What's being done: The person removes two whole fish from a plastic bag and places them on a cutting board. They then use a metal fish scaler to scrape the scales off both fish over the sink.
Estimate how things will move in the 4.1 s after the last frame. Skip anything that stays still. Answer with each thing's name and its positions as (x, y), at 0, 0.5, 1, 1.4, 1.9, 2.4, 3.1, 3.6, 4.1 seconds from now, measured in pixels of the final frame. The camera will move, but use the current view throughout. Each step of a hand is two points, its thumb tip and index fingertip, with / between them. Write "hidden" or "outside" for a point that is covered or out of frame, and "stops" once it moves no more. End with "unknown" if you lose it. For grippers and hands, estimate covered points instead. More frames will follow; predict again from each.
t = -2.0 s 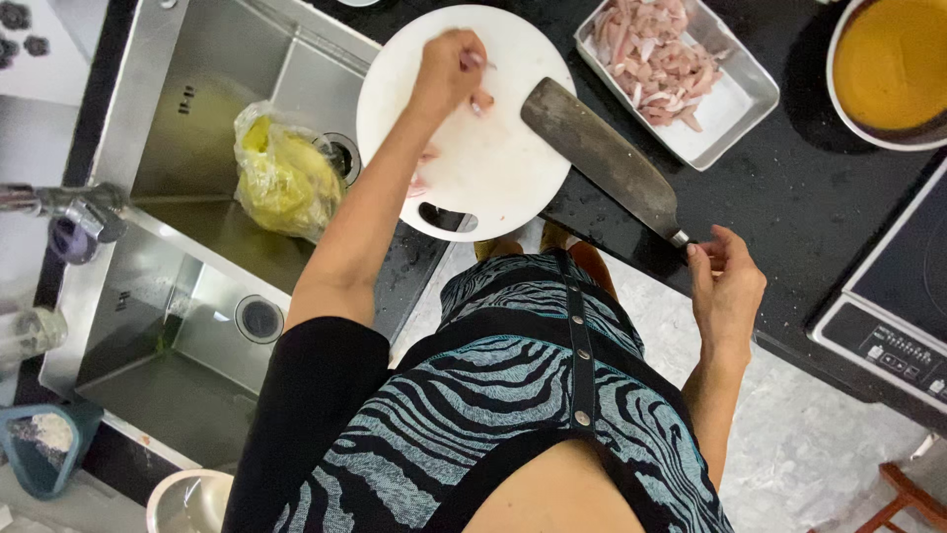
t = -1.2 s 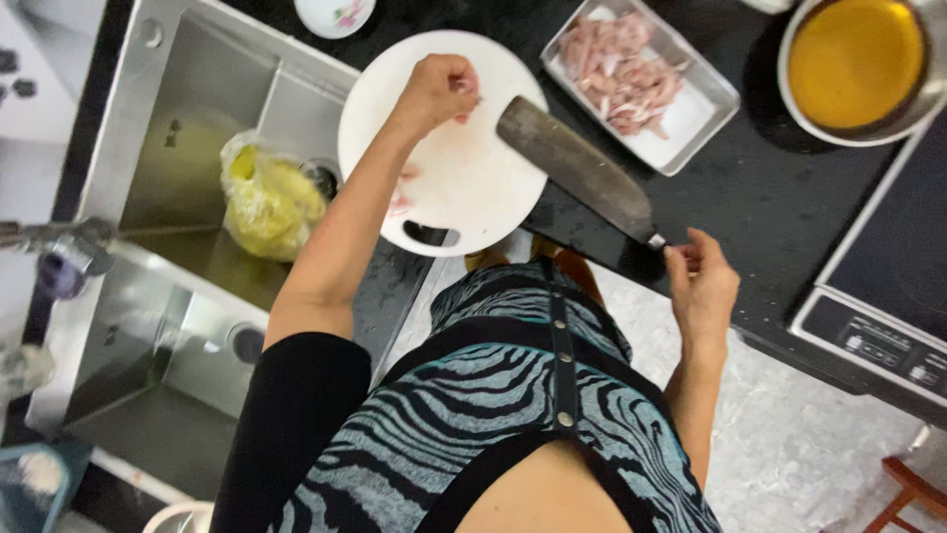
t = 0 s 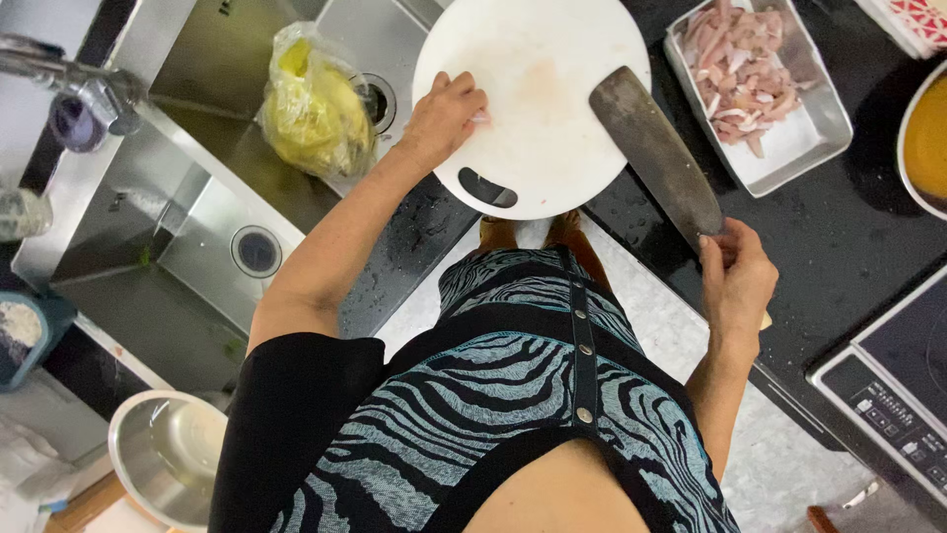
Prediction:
cleaver with wooden handle: (670, 175) (670, 175) (670, 175) (670, 175) (689, 198) (652, 182) (575, 168) (646, 188) (669, 177)
handful of raw meat strips: (471, 118) (516, 55) (723, 78) (731, 73) hidden hidden hidden hidden hidden
small pale meat scrap: hidden hidden hidden hidden hidden (433, 118) (418, 132) stops
left hand: (467, 124)/(477, 112) (532, 58)/(534, 53) (720, 76)/(731, 67) (728, 65)/(745, 56) (686, 48)/(676, 35) (436, 104)/(435, 92) (390, 179)/(386, 173) (443, 109)/(439, 106) outside
right hand: (702, 240)/(725, 223) (717, 264)/(742, 253) (743, 310)/(769, 301) (747, 313)/(773, 304) (699, 270)/(740, 239) (678, 265)/(678, 237) (608, 236)/(608, 248) (659, 264)/(653, 272) (679, 261)/(672, 262)

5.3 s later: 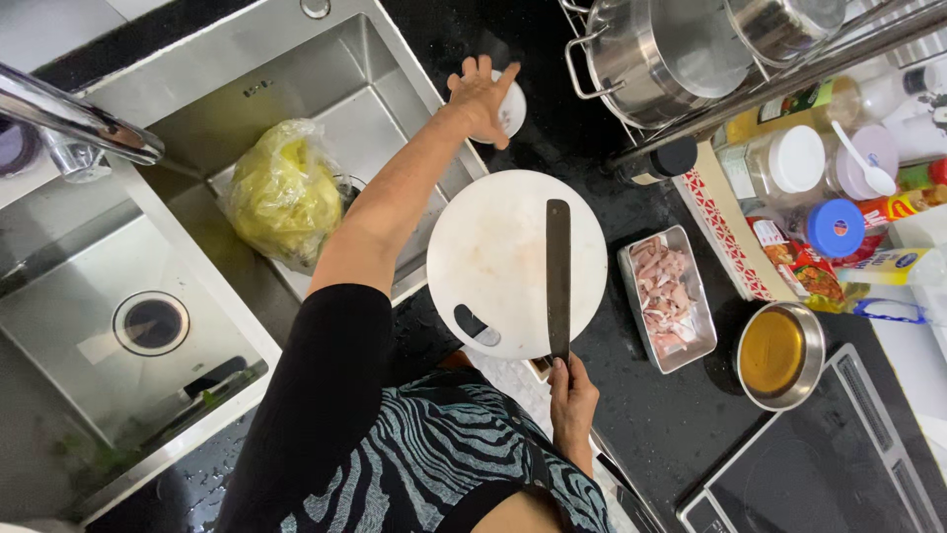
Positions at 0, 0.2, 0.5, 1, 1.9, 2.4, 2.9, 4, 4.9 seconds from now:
cleaver with wooden handle: (559, 296) (552, 289) (479, 275) (407, 224) (395, 207) (412, 272) (377, 206) (411, 243) (406, 191)
small white floral bowl: (500, 107) (476, 102) (373, 185) (336, 252) (321, 240) (295, 206) (326, 244) (329, 224) (377, 244)
left hand: (497, 149)/(515, 64) (485, 130)/(482, 53) (340, 159)/(404, 130) (294, 213)/(368, 182) (270, 213)/(344, 181) (235, 182)/(327, 146) (264, 202)/(356, 164) (261, 194)/(349, 161) (310, 208)/(390, 189)
right hand: (558, 362)/(556, 353) (557, 353)/(547, 357) (519, 328)/(511, 342) (451, 275)/(454, 293) (441, 269)/(443, 280) (465, 313)/(463, 320) (442, 272)/(437, 284) (460, 288)/(461, 307) (452, 265)/(450, 278)

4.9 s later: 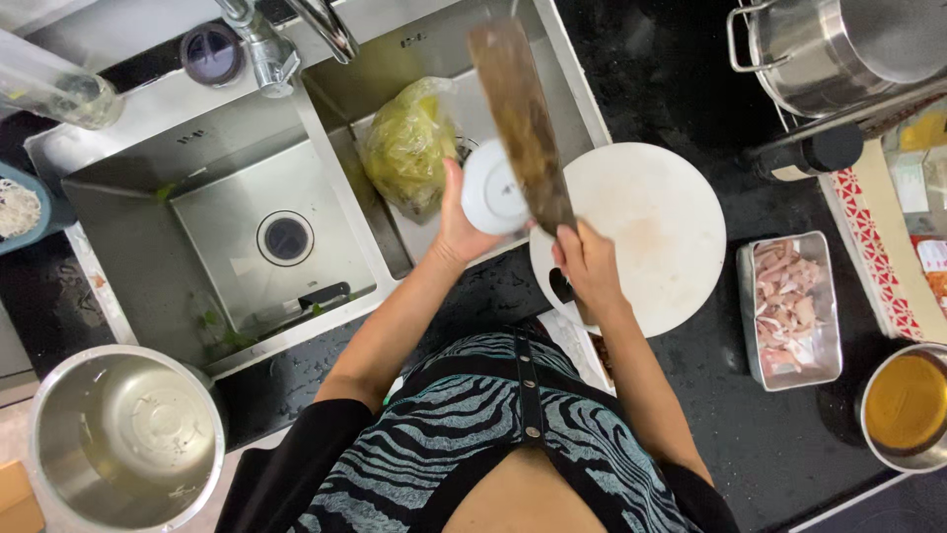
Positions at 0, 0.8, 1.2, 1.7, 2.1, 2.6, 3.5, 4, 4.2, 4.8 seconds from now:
cleaver with wooden handle: (530, 151) (534, 144) (527, 229) (520, 152) (522, 222) (524, 180) (528, 223) (608, 227) (621, 216) (627, 213)
small white floral bowl: (500, 187) (501, 189) (473, 137) (515, 190) (470, 137) (506, 162) (467, 124) hidden hidden hidden
yellow plastic bag: (410, 148) (410, 148) (410, 148) (410, 148) (410, 148) (410, 148) (410, 148) (410, 148) (410, 148) (380, 129)
left hand: (440, 156)/(515, 147) (437, 156)/(515, 149) (403, 119)/(493, 103) (450, 153)/(530, 150) (399, 119)/(485, 103) (443, 130)/(527, 128) (399, 106)/(480, 94) unknown
right hand: (562, 231)/(557, 245) (564, 230)/(562, 222) (566, 290)/(557, 280) (561, 239)/(564, 209) (562, 284)/(557, 299) (562, 259)/(563, 230) (561, 284)/(563, 259) (603, 298)/(591, 308) (605, 290)/(591, 304) (611, 287)/(596, 292)

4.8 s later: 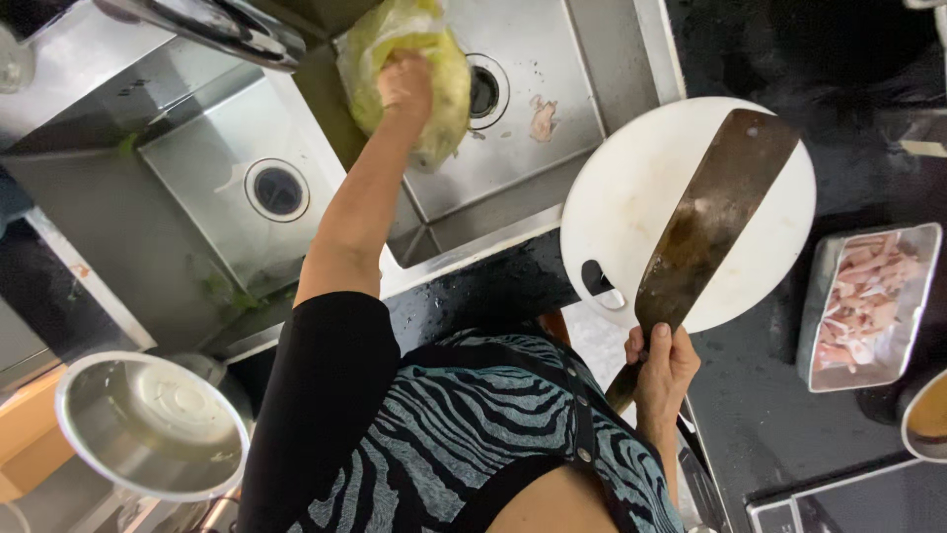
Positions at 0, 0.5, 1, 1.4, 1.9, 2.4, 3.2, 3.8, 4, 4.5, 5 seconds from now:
cleaver with wooden handle: (698, 241) (693, 245) (662, 241) (658, 242) (649, 242) (648, 246) (639, 245) (619, 230) (619, 230) (606, 240) (617, 244)
yellow plastic bag: (407, 77) (427, 92) (457, 124) (455, 119) (457, 127) (461, 121) (458, 97) (444, 93) (448, 95) (440, 98) (460, 102)
left hand: (419, 79)/(417, 54) (476, 182)/(477, 181) (492, 154)/(498, 149) (447, 117)/(443, 78) (485, 156)/(486, 140) (488, 73)/(496, 61) (449, 60)/(459, 32) (464, 120)/(466, 111) (478, 118)/(478, 111) (479, 103)/(475, 102) (454, 103)/(452, 101)
right hand: (663, 326)/(644, 325) (658, 327)/(638, 328) (638, 323)/(618, 326) (634, 322)/(616, 323) (628, 324)/(611, 323) (630, 328)/(614, 322) (623, 330)/(611, 320) (610, 316)/(600, 303) (606, 312)/(595, 302) (602, 320)/(593, 309) (610, 326)/(599, 314)

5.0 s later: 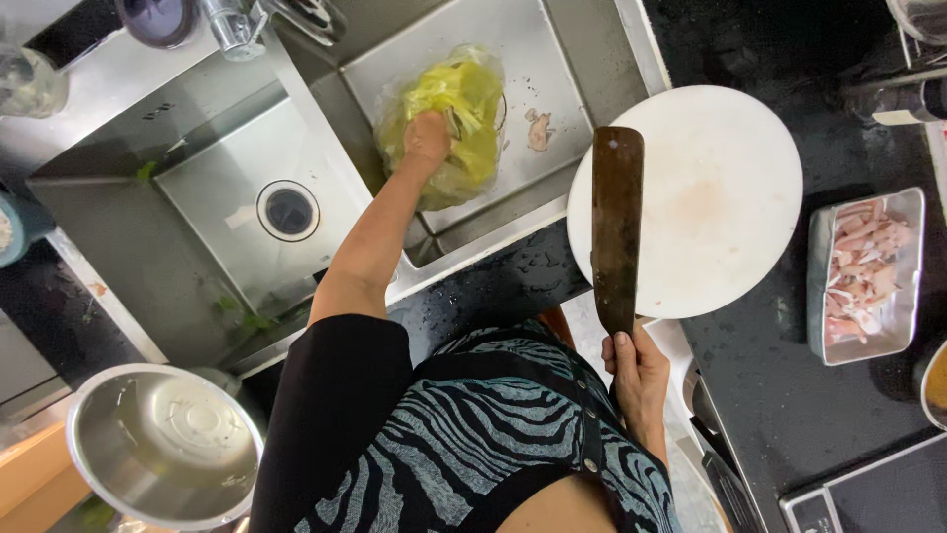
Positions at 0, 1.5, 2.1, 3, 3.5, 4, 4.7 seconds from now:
cleaver with wooden handle: (616, 249) (625, 222) (708, 249) (731, 269) (756, 267) (763, 255) (764, 247)
yellow plastic bag: (447, 127) (472, 141) (472, 141) (472, 141) (440, 122) (431, 119) (440, 137)
whole silver fish: hidden (453, 151) (636, 182) (660, 189) stops
left hand: (441, 128)/(439, 126) (454, 146)/(447, 163) (657, 168)/(649, 181) (550, 96)/(544, 104) (406, 153)/(411, 134) (411, 113)/(409, 97) (428, 114)/(423, 103)
right hand: (619, 332)/(607, 321) (642, 328)/(634, 309) (715, 345)/(710, 324) (730, 356)/(738, 337) (726, 335)/(760, 321) (722, 331)/(751, 311) (708, 292)/(733, 268)

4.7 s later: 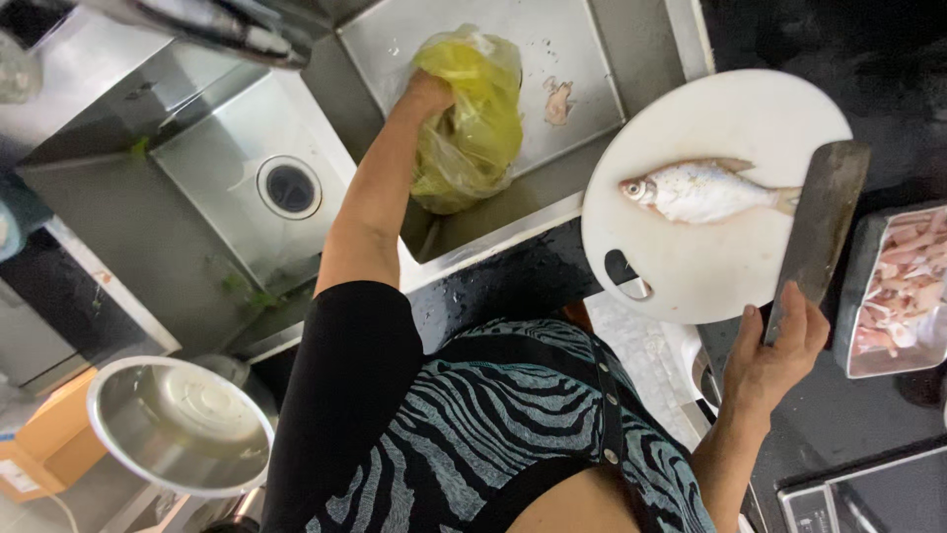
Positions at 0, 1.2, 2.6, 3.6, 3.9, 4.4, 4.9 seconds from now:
cleaver with wooden handle: (814, 255) (809, 281) stops
yellow plastic bag: (465, 118) (461, 108) (487, 145) (505, 149) (489, 133) (460, 124) (458, 131)
left hand: (452, 92)/(447, 79) (461, 111)/(448, 93) (479, 188)/(479, 179) (458, 140)/(460, 126) (463, 164)/(467, 163) (436, 142)/(414, 123) (446, 135)/(415, 119)
right hand: (754, 313)/(787, 292) (718, 304)/(741, 276) (687, 322)/(705, 295) (687, 318)/(705, 291) (692, 328)/(712, 302) (680, 345)/(702, 323) (678, 355)/(701, 330)

